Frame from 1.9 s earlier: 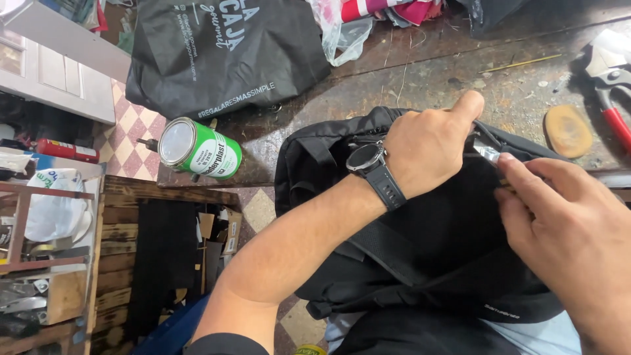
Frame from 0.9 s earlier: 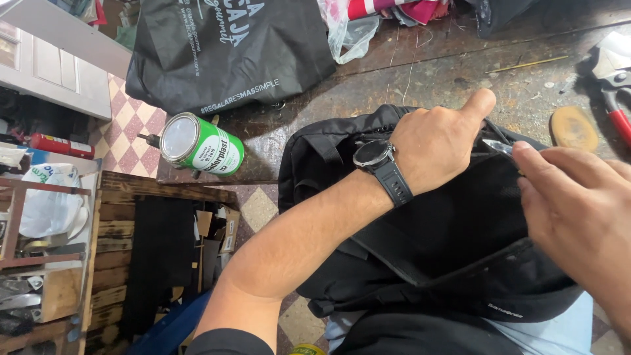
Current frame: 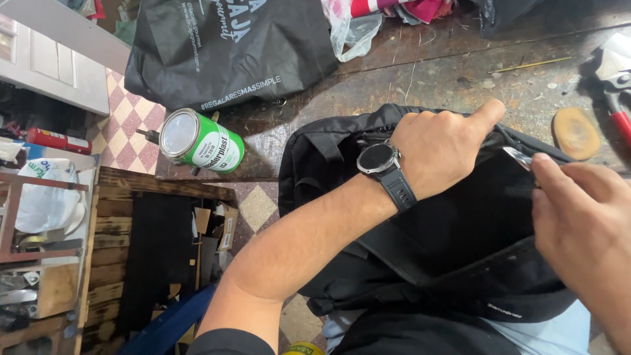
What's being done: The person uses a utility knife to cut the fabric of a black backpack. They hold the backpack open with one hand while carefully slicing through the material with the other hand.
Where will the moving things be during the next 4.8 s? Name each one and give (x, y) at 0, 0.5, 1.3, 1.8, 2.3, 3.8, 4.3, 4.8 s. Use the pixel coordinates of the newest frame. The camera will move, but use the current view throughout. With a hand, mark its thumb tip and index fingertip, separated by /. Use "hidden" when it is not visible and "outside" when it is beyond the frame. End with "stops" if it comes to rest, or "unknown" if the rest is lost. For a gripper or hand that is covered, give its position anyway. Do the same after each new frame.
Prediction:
black backpack: (434, 225) (437, 230) (449, 227) (439, 220) (402, 221) (405, 225) (407, 228) (405, 223)
yellow and black utility knife: (530, 168) (581, 199) (578, 127) (510, 118) (420, 127) (419, 176) (435, 205) (570, 196)
left hand: (464, 135)/(487, 116) (509, 163)/(491, 149) (483, 170)/(484, 168) (452, 188)/(460, 175) (368, 184)/(387, 182) (371, 158)/(339, 143) (358, 170)/(349, 141) (371, 229)/(370, 202)
right hand: (543, 189)/(535, 162) (574, 204)/(585, 171) (542, 149)/(575, 107) (507, 135)/(511, 110) (414, 144)/(416, 108) (409, 194)/(420, 170) (428, 220)/(421, 177) (527, 194)/(536, 162)

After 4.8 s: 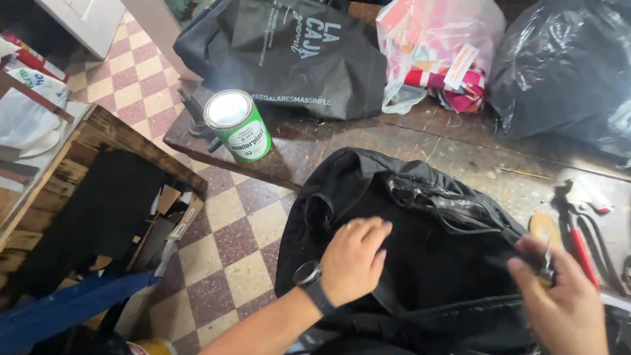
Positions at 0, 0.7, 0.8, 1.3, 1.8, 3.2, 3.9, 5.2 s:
black backpack: (414, 256) (425, 271) (426, 268) (425, 262) (413, 256) (423, 262) (427, 265) (431, 267)
yellow and black utility knife: (545, 274) (519, 328) (527, 326) (545, 302) (535, 279) (491, 267) (494, 271) (513, 299)
left hand: (381, 253)/(389, 230) (499, 234)/(505, 207) (507, 233)/(498, 220) (507, 219)/(484, 238) (487, 224)/(499, 226) (490, 234)/(495, 239) (487, 236)/(488, 242) (482, 237)/(485, 246)
right hand: (515, 263)/(524, 242) (505, 300)/(511, 277) (512, 299)/(519, 276) (530, 282)/(538, 261) (521, 282)/(545, 251) (477, 269)/(500, 255) (483, 268)/(501, 254) (512, 273)/(507, 257)

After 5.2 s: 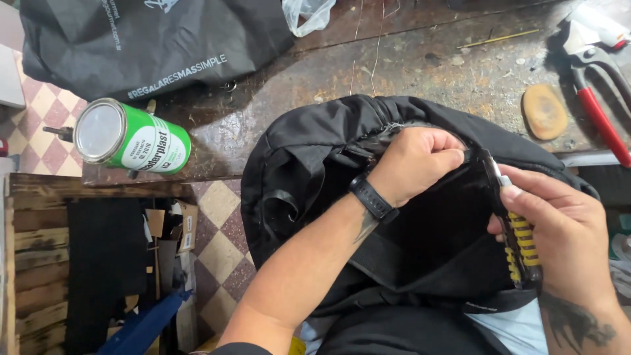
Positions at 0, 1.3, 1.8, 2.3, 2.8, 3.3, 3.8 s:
black backpack: (409, 212) (407, 211) (407, 212) (407, 213) (402, 211) (433, 263) outside
yellow and black utility knife: (511, 222) (502, 227) (480, 199) (510, 220) (548, 171) (591, 172) outside
left hand: (457, 155)/(464, 164) (467, 153)/(463, 164) (466, 152)/(460, 163) (469, 163)/(471, 144) (462, 124)/(477, 115) (556, 169)/(592, 125) (522, 257)/(611, 230)
right hand: (502, 192)/(492, 170) (503, 196)/(500, 175) (474, 202)/(486, 181) (522, 200)/(520, 170) (515, 155)/(517, 143) (545, 167)/(590, 153) outside

